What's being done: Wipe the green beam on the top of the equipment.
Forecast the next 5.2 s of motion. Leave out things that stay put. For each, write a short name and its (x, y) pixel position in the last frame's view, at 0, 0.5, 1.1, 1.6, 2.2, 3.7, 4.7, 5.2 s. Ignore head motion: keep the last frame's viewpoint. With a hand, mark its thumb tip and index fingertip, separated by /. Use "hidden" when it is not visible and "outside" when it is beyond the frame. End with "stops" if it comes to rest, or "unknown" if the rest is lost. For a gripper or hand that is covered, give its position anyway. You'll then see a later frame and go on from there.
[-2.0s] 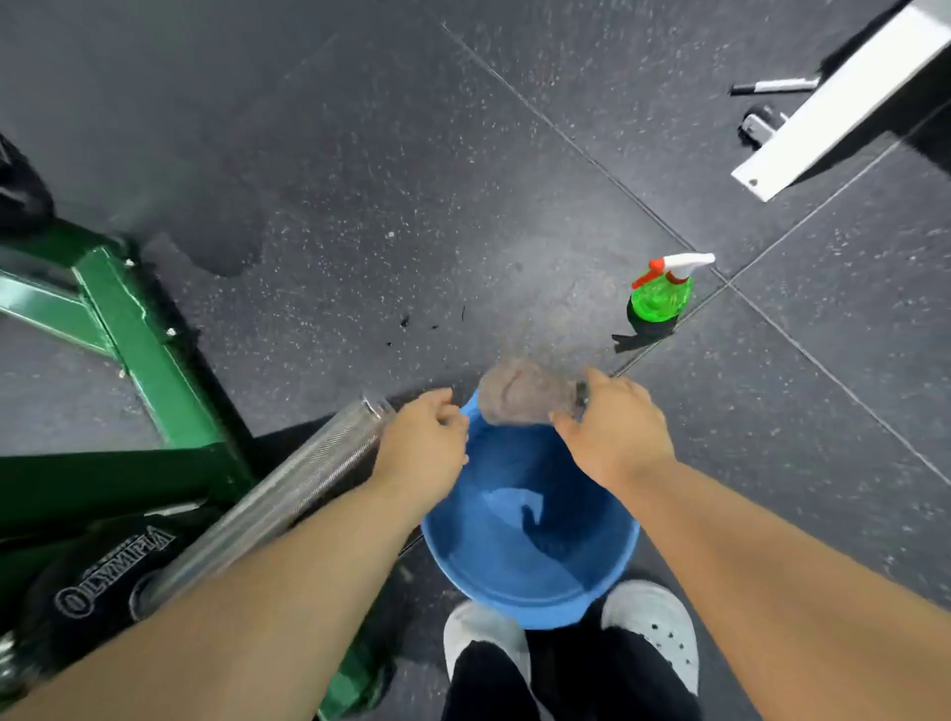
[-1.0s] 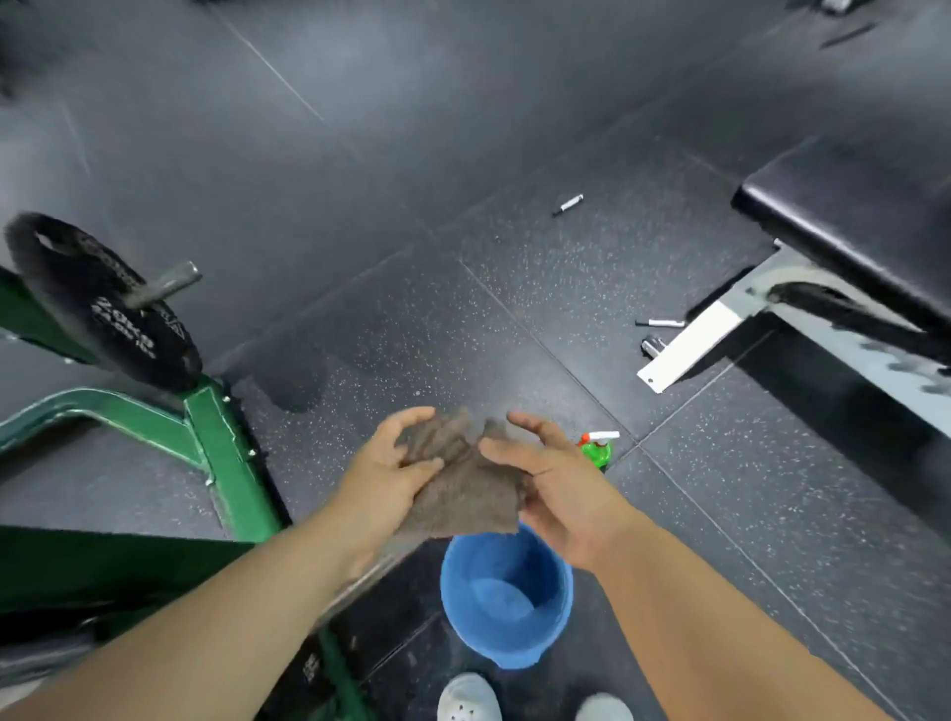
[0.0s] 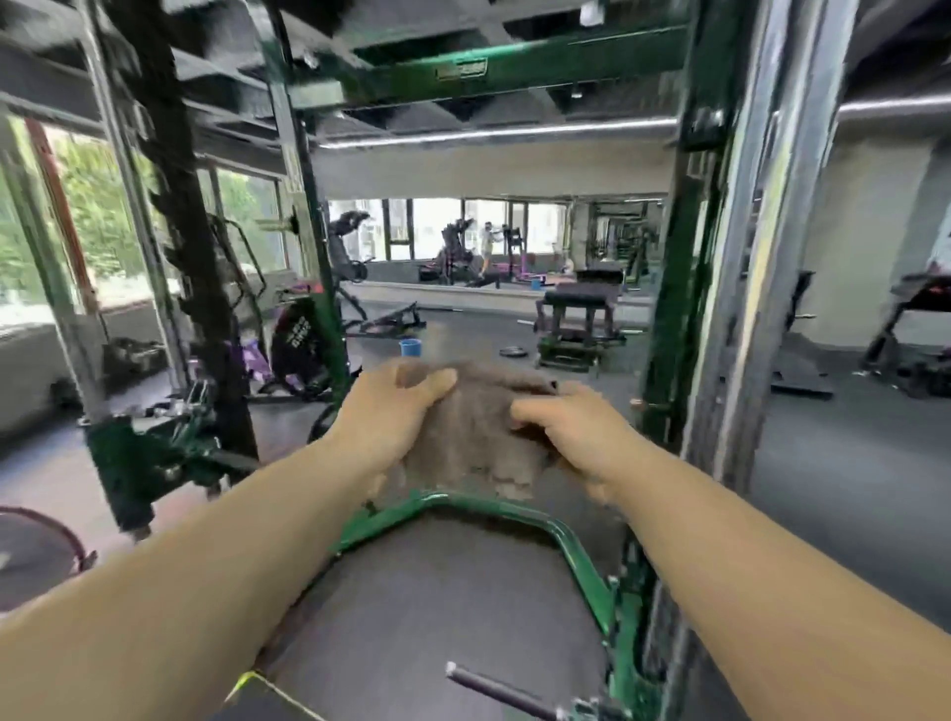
gray-brown rag: (475, 431) (276, 361) (371, 257) (421, 172) (554, 125) (659, 25) (656, 7) (651, 17)
left hand: (458, 374)/(456, 390) (242, 337)/(254, 331) (353, 246)/(355, 233) (381, 157)/(383, 165) (497, 128)/(497, 127) (574, 74)/(568, 36) (565, 77)/(565, 42) (566, 76)/(566, 40)
right hand: (505, 420)/(503, 409) (291, 341)/(285, 336) (386, 244)/(377, 243) (433, 157)/(422, 159) (558, 91)/(549, 106) (651, 31)/(655, 20) (651, 8)/(665, 15) (641, 22)/(649, 2)

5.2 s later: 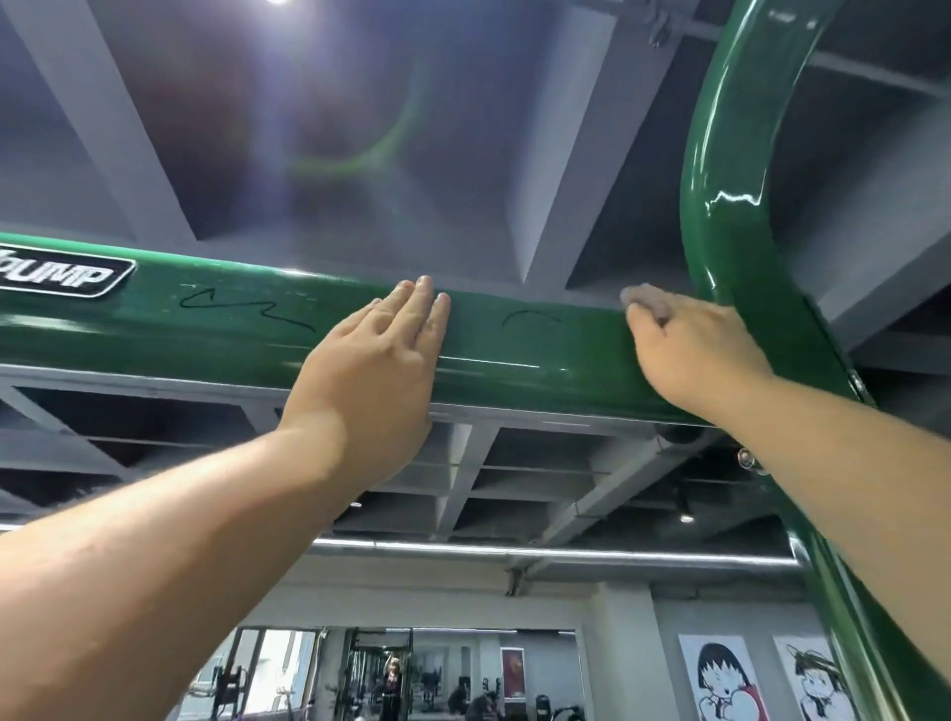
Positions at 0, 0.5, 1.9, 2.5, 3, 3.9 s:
gray-brown rag: (646, 300) (585, 299) (530, 347) (707, 355) (674, 342) (451, 339)
left hand: (426, 378)/(443, 273) (428, 375)/(453, 267) (410, 424)/(412, 349) (422, 431)/(410, 332) (408, 432)/(415, 330) (111, 323)/(175, 260)
right hand: (635, 297)/(623, 282) (555, 310)/(567, 267) (500, 403)/(494, 332) (660, 420)/(684, 333) (644, 398)/(639, 321) (415, 353)/(443, 270)

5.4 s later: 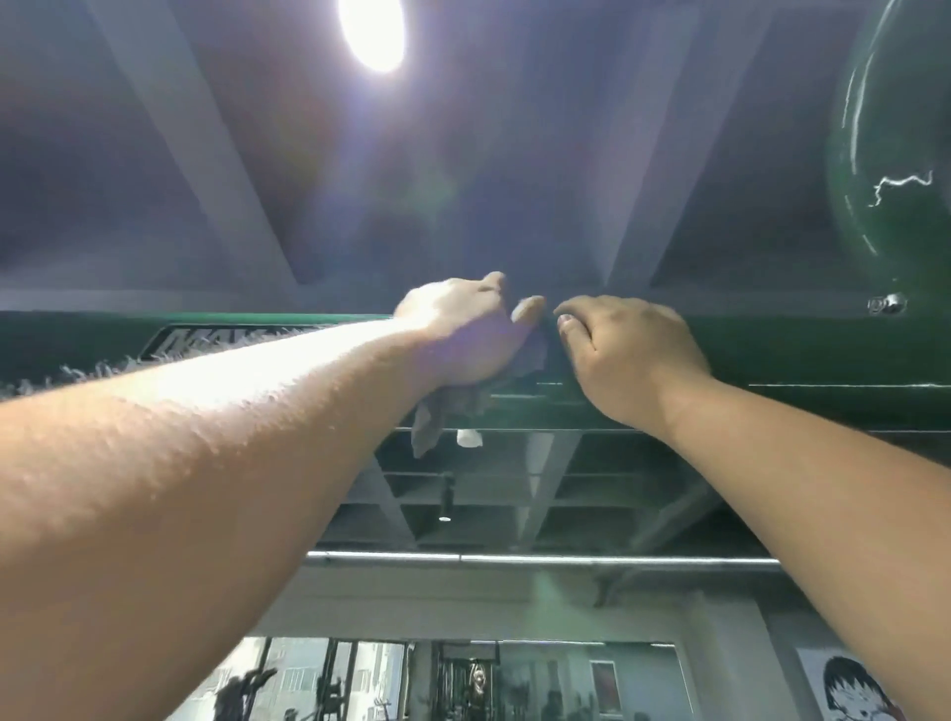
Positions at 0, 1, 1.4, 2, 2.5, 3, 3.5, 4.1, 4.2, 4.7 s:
gray-brown rag: (475, 384) (533, 370) (482, 364) (339, 364) (356, 382) (260, 367) (121, 383) (5, 374) (41, 367) (9, 353)
left hand: (546, 298)/(505, 309) (529, 377)/(508, 322) (474, 400)/(491, 330) (348, 295)/(361, 324) (345, 336)/(381, 303) (285, 416)/(308, 327) (167, 414)/(178, 322) (38, 296)/(57, 312) (72, 283)/(88, 310) (13, 277)/(50, 313)
right hand: (569, 311)/(554, 316) (586, 322)/(565, 303) (578, 323)/(552, 310) (420, 306)/(415, 323) (384, 322)/(351, 312) (500, 333)/(487, 302) (494, 349)/(488, 302) (207, 328)/(211, 297) (194, 323)/(207, 311) (155, 309)/(168, 306)

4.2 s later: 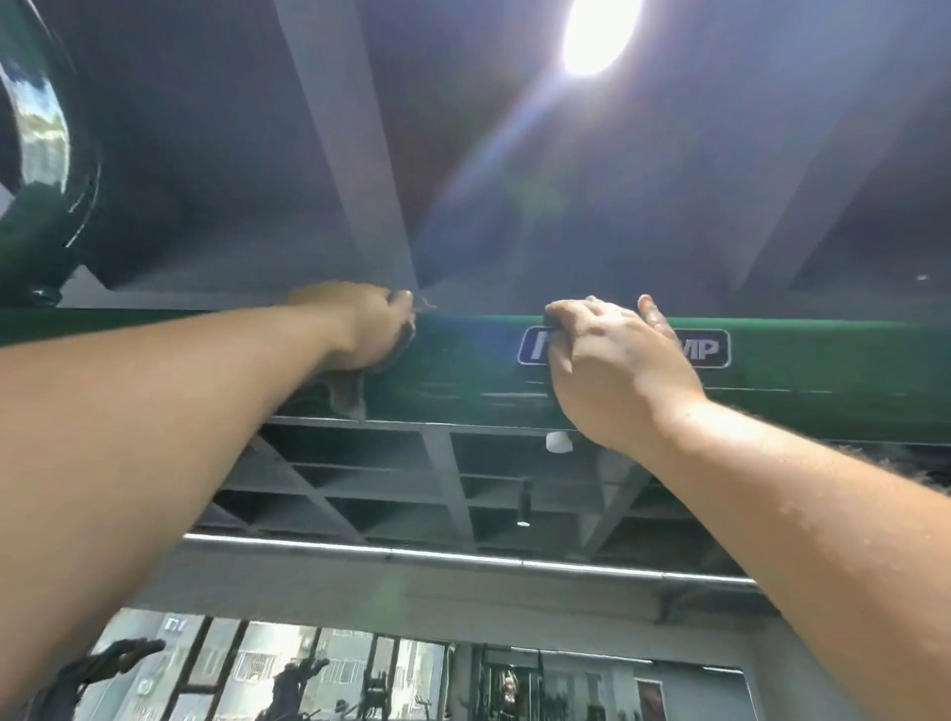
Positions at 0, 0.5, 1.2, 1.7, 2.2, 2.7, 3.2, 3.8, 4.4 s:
gray-brown rag: (364, 364) (338, 351) (436, 380) (437, 371) (347, 360) (249, 375) (162, 376) outside outside
left hand: (407, 286)/(389, 312) (362, 281)/(362, 314) (450, 408)/(456, 338) (450, 322)/(460, 315) (353, 300)/(369, 313) (246, 323)/(278, 317) (151, 372)/(203, 309) outside (2, 416)/(2, 318)
right hand: (562, 325)/(542, 313) (511, 311)/(496, 308) (537, 322)/(536, 306) (525, 331)/(524, 303) (401, 315)/(407, 328) (291, 313)/(294, 299) (237, 295)/(239, 302) (132, 309)/(168, 319) (177, 336)/(199, 297)

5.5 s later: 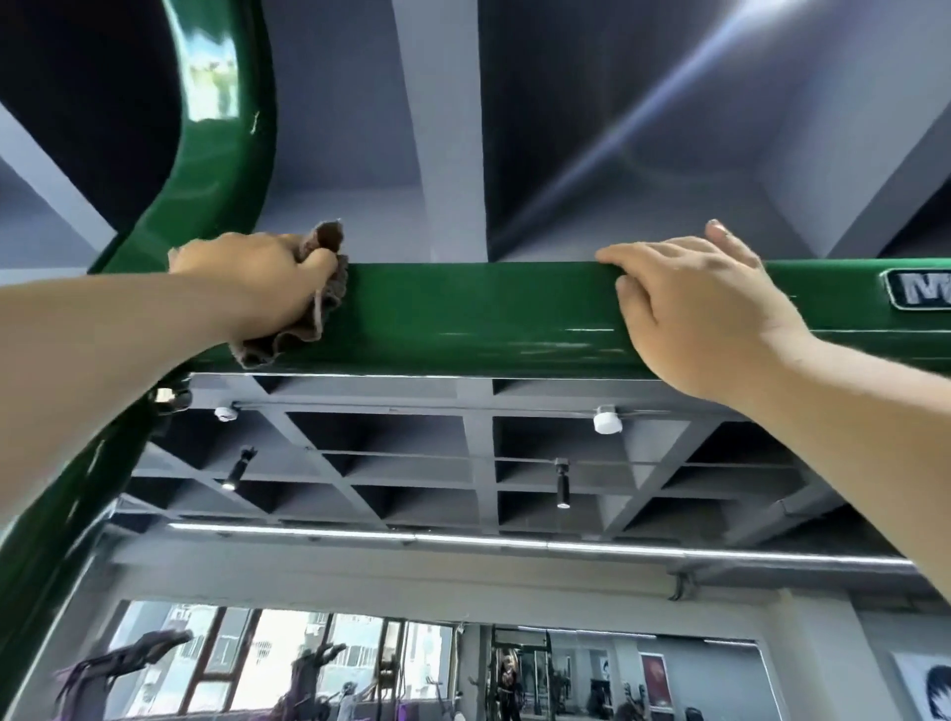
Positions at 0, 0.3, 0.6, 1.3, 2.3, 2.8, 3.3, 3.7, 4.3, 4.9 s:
gray-brown rag: (305, 305) (593, 296) (861, 304) (489, 345) (930, 309) outside (949, 295) outside outside outside
left hand: (331, 246)/(306, 289) (634, 237)/(585, 322) (949, 208)/(846, 297) (542, 389)/(508, 259) outside/(895, 280) outside (831, 243)/(775, 285) (938, 237)/(947, 230) outside outside
right hand: (631, 274)/(605, 254) (876, 262)/(826, 259) outside (747, 278)/(707, 277) outside outside outside/(918, 261) outside outside outside

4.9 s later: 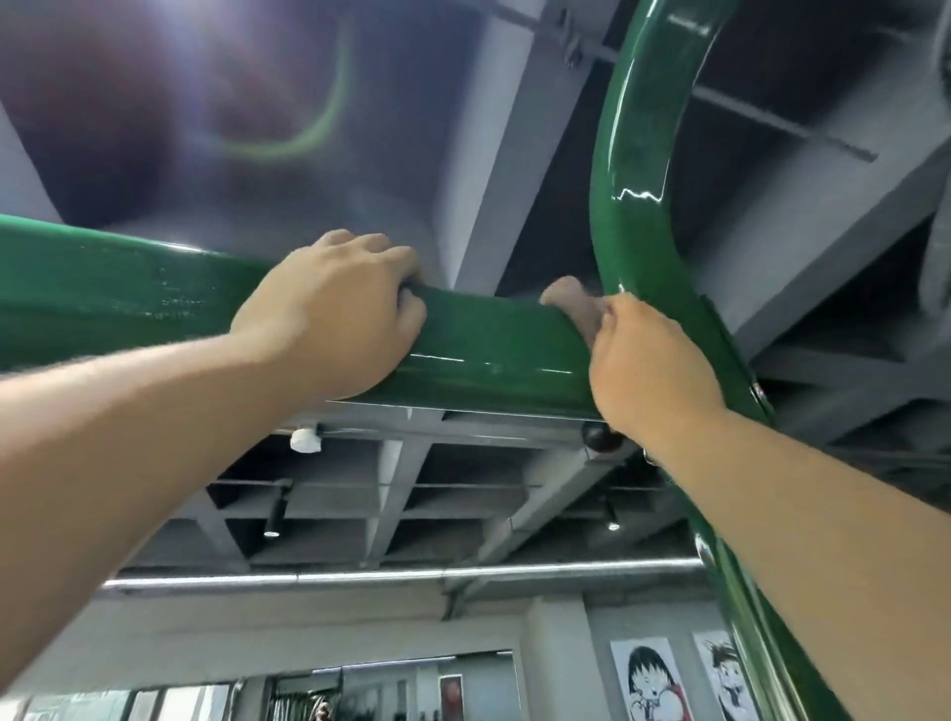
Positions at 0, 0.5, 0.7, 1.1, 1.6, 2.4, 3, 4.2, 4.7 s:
gray-brown rag: (580, 308) (520, 366) (271, 334) outside (305, 309) (487, 575) outside outside outside
left hand: (404, 274)/(414, 276) (281, 250)/(329, 276) (8, 150)/(87, 178) outside outside (432, 618)/(464, 570) outside outside outside
right hand: (604, 304)/(594, 309) (507, 423)/(509, 307) (269, 400)/(270, 270) outside (254, 306)/(342, 264) (495, 550)/(493, 464) outside outside outside

